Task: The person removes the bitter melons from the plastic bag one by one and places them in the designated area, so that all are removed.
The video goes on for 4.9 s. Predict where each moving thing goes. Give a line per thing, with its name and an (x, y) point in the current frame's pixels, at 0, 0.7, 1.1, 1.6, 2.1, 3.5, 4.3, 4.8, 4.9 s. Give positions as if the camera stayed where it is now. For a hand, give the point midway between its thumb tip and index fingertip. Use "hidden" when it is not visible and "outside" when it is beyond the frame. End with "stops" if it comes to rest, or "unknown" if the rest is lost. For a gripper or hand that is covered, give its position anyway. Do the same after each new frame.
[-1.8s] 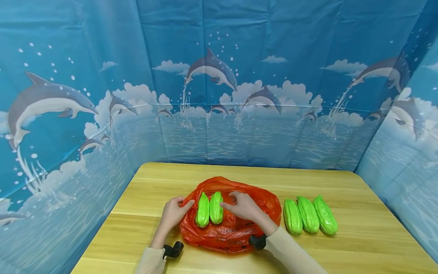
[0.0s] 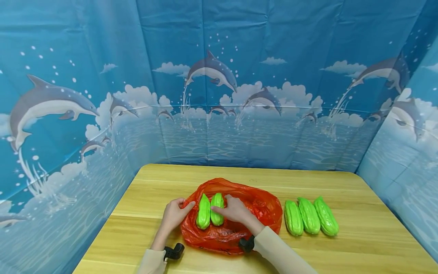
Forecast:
green bitter melon: (217, 209) (217, 209) (218, 209) (219, 208) (220, 208) (222, 201) (226, 196) (230, 192) (232, 191)
right hand: (226, 202) (224, 203) (224, 202) (226, 202) (227, 201) (228, 195) (232, 190) (236, 186) (238, 185)

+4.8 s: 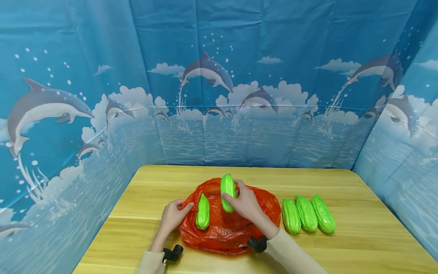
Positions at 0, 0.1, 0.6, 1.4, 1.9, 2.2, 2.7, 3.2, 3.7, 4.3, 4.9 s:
green bitter melon: (228, 193) (230, 192) (234, 190) (244, 185) (250, 184) (252, 184) (260, 183) (271, 182) (282, 180) (298, 181) (310, 183)
right hand: (234, 187) (235, 185) (240, 183) (250, 178) (256, 177) (259, 177) (267, 176) (278, 174) (290, 173) (306, 173) (319, 176)

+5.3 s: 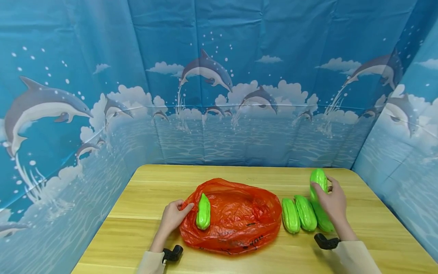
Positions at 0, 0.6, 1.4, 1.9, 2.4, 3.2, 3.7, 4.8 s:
green bitter melon: (318, 186) (328, 190) (335, 198) (335, 201) (335, 205) (334, 207) stops
right hand: (328, 178) (337, 182) (345, 191) (344, 194) (344, 197) (343, 200) (343, 201) (347, 202)

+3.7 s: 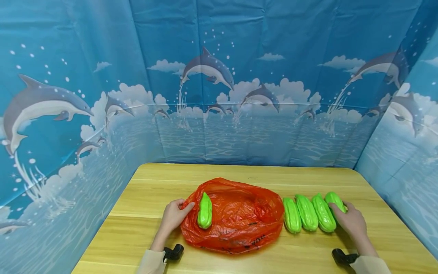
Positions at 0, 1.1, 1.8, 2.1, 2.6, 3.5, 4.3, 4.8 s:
right hand: (346, 201) (350, 202) (339, 185) (322, 178) (292, 176) (248, 184) (225, 194) (221, 197)

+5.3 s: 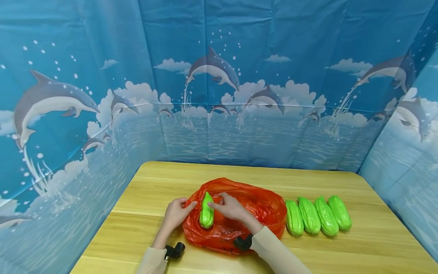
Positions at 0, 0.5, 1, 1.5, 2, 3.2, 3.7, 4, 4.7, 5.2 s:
green bitter melon: (207, 211) (207, 211) (206, 210) (207, 210) (207, 210) (212, 207) (214, 203) (217, 201) (221, 195) (226, 192)
right hand: (220, 199) (216, 202) (215, 202) (214, 203) (215, 203) (218, 202) (220, 197) (223, 195) (228, 189) (233, 185)

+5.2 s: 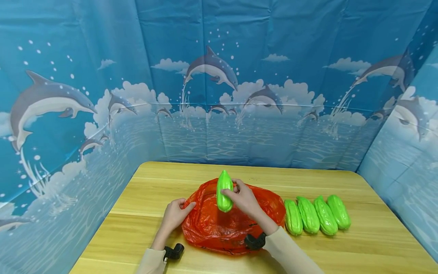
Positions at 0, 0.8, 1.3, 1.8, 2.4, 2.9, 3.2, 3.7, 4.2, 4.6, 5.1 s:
green bitter melon: (224, 192) (236, 185) (245, 182) (255, 179) (271, 179) (281, 179) (288, 179) (300, 180) (312, 182) (319, 185) (326, 188)
right hand: (232, 185) (244, 180) (252, 176) (263, 174) (279, 172) (290, 173) (297, 173) (311, 175) (324, 178) (331, 180) (340, 185)

